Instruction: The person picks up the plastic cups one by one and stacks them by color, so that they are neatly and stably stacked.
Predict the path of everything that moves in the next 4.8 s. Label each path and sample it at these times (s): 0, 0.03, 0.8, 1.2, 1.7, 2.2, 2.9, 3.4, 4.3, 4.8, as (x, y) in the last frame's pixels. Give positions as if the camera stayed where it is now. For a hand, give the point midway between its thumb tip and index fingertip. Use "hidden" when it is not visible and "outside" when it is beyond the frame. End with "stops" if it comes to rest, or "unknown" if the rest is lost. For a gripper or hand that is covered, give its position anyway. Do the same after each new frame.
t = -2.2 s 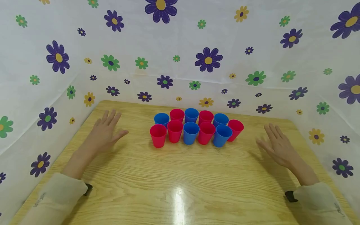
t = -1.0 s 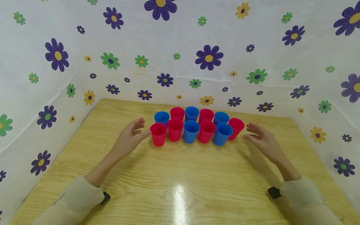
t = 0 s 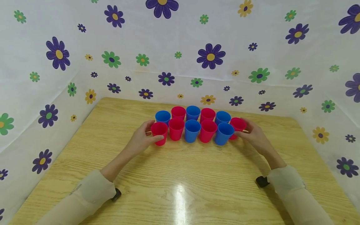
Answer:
red plastic cup: (160, 134) (160, 134) (160, 135) (159, 139) (158, 144) (158, 146) (158, 146) (158, 147) (158, 152) (158, 150)
red plastic cup: (237, 128) (237, 128) (240, 131) (249, 132) (251, 134) (236, 136) (198, 133) (177, 129) (158, 138) (158, 140)
left hand: (161, 127) (161, 127) (162, 130) (161, 134) (161, 140) (162, 143) stops
right hand: (235, 124) (235, 124) (239, 126) (248, 128) (251, 130) (235, 132) (198, 129) (176, 125) (159, 130) (167, 131)

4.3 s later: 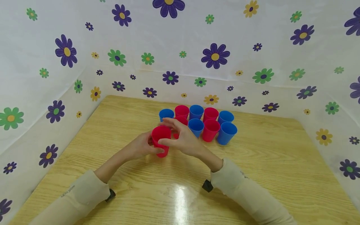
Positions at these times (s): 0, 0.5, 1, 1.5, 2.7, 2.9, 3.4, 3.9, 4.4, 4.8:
right hand: (164, 128) (171, 130) (187, 123) (211, 116) (215, 126) (213, 127) (211, 127) (211, 127) (214, 127) (216, 133)

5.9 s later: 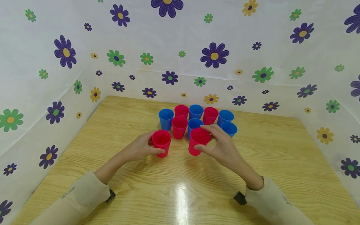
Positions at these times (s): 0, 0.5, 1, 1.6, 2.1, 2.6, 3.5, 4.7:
red plastic cup: (199, 141) (187, 134) (172, 127) (164, 127) (161, 135) stops
right hand: (198, 136) (187, 130) (172, 122) (164, 122) (162, 129) (172, 126) (208, 110) (210, 112)

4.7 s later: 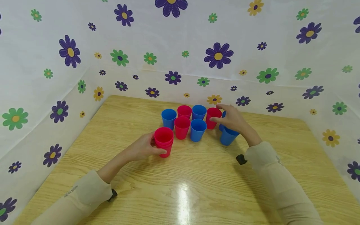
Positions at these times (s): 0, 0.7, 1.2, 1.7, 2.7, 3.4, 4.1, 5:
red plastic cup: (213, 118) (213, 119) (215, 118) (218, 120) (210, 133) (191, 129) (170, 121) (164, 132)
right hand: (214, 112) (213, 114) (215, 113) (218, 116) (209, 129) (190, 123) (170, 114) (174, 123)

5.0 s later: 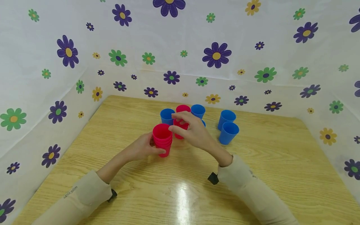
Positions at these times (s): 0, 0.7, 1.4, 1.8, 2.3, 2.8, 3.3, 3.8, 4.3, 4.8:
red plastic cup: (180, 128) (180, 128) (180, 128) (181, 127) (181, 130) (181, 131) (187, 133) (192, 138) (190, 133) (181, 122)
right hand: (172, 122) (185, 120) (183, 122) (181, 123) (181, 125) (181, 127) (187, 129) (192, 132) (190, 126) (182, 115)

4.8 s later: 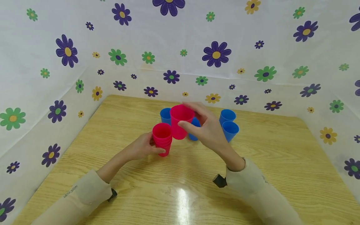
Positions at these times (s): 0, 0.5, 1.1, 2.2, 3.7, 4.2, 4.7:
red plastic cup: (181, 121) (172, 117) (165, 120) (162, 129) stops
right hand: (182, 114) (173, 108) (166, 112) (176, 117) (187, 107) (184, 109) (183, 110)

